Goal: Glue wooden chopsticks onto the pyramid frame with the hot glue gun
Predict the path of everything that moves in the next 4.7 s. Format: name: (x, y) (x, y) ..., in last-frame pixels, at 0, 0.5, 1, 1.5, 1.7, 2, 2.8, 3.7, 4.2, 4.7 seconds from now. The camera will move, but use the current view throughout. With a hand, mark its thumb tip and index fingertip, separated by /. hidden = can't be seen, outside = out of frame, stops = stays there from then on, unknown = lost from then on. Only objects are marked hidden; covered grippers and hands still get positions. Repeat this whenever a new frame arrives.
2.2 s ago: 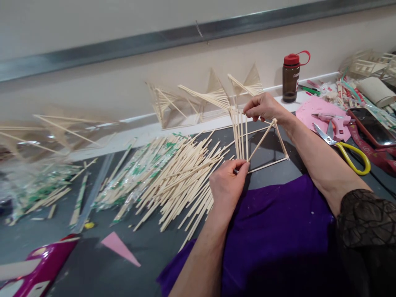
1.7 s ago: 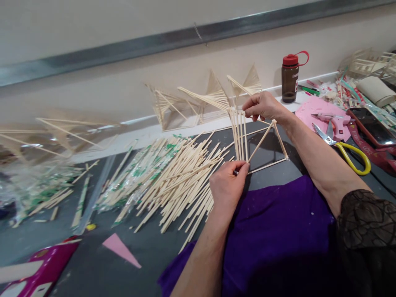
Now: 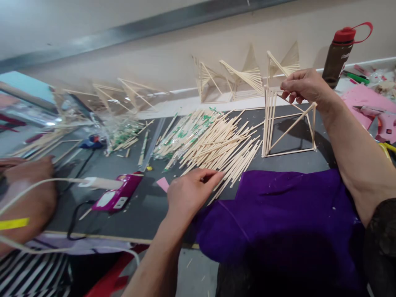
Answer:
wooden chopstick: hidden hidden (214, 141) (221, 145) (225, 141) (224, 140) hidden hidden hidden hidden
left hand: (216, 170)/(215, 174) (220, 149)/(222, 152) (223, 143)/(212, 144) (228, 145)/(219, 144) (230, 147)/(220, 144) (227, 139)/(219, 137) (223, 148)/(225, 152) (222, 138)/(224, 139) (215, 134)/(212, 135) (214, 139)/(207, 142)
right hand: (276, 88)/(283, 90) (278, 89)/(285, 91) (280, 90)/(285, 92) (285, 89)/(287, 92) (285, 88)/(286, 91) (285, 88)/(286, 91) (286, 89)/(287, 92) (280, 91)/(286, 90) stops

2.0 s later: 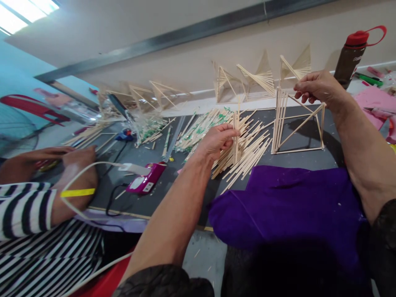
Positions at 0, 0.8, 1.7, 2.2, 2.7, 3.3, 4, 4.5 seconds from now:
left hand: (241, 135)/(234, 133) (236, 144)/(237, 147) (235, 135)/(236, 136) (229, 131)/(227, 131) (228, 135)/(223, 137) (229, 138)/(231, 138) (237, 146)/(241, 146) (228, 136)/(228, 140)

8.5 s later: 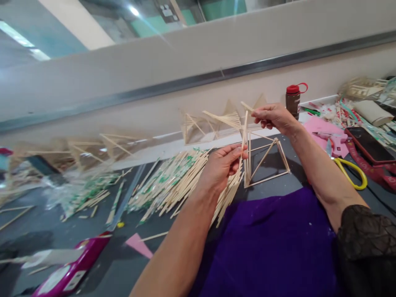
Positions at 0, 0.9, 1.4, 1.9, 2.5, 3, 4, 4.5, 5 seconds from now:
wooden chopstick: (244, 140) (254, 149) (256, 151) (255, 152) (254, 153) (253, 154) stops
left hand: (247, 150)/(247, 150) (247, 180)/(247, 178) (249, 181)/(250, 181) (250, 181)/(251, 180) (249, 181)/(251, 182) (247, 183)/(250, 183) (248, 186)/(250, 187) stops
right hand: (251, 114)/(253, 118) (254, 119)/(259, 120) (255, 124)/(259, 125) (255, 126)/(258, 127) (253, 127)/(256, 129) (255, 128)/(256, 132) (253, 133)/(252, 135) stops

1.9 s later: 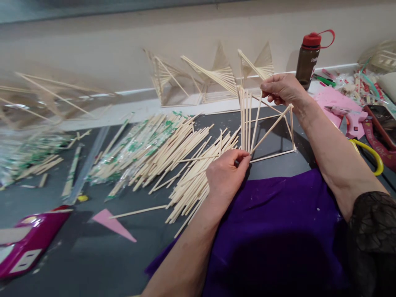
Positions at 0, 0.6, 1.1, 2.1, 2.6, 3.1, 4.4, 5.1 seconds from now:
right hand: (258, 88)/(263, 89) (256, 89)/(260, 92) (258, 91)/(259, 95) (256, 96)/(254, 100) (257, 98)/(254, 101) stops

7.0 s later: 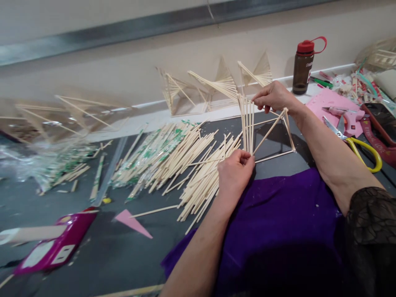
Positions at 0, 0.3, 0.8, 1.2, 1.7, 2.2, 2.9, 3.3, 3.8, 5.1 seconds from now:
wooden chopstick: (253, 130) (253, 129) (203, 103) (172, 103) (156, 98) (176, 125) (218, 200) (226, 193) (234, 158) (218, 148)
left hand: (251, 157)/(251, 160) (249, 157)/(250, 160) (230, 149)/(230, 154) (210, 148)/(212, 153) (204, 145)/(208, 144) (229, 144)/(226, 132) (247, 170)/(249, 169) (247, 171)/(243, 169) (238, 166)/(237, 167) (224, 156)/(226, 156)
right hand: (253, 105)/(251, 100) (254, 104)/(251, 100) (254, 42)/(248, 48) (208, 125)/(206, 130) (200, 146)/(199, 142) (227, 131)/(224, 133) (251, 154)/(246, 163) (248, 154)/(247, 158) (283, 137)/(280, 140) unknown

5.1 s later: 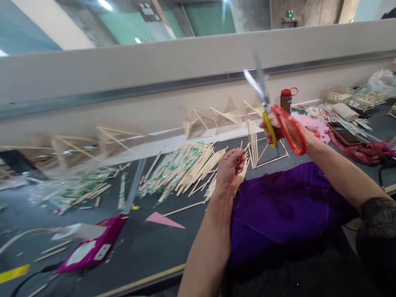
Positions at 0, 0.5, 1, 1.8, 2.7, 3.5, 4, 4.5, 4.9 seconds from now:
wooden chopstick: (241, 148) (231, 147) (221, 148) (236, 148) (237, 149) hidden hidden hidden (186, 142)
scissors with red and yellow handles: hidden (253, 145) (257, 149) (262, 155) (265, 154) (294, 127) (290, 132) (293, 131) (300, 150)
left hand: (245, 152)/(244, 155) (234, 150)/(232, 154) (225, 149)/(223, 152) (235, 155)/(235, 158) (238, 155)/(236, 155) unknown

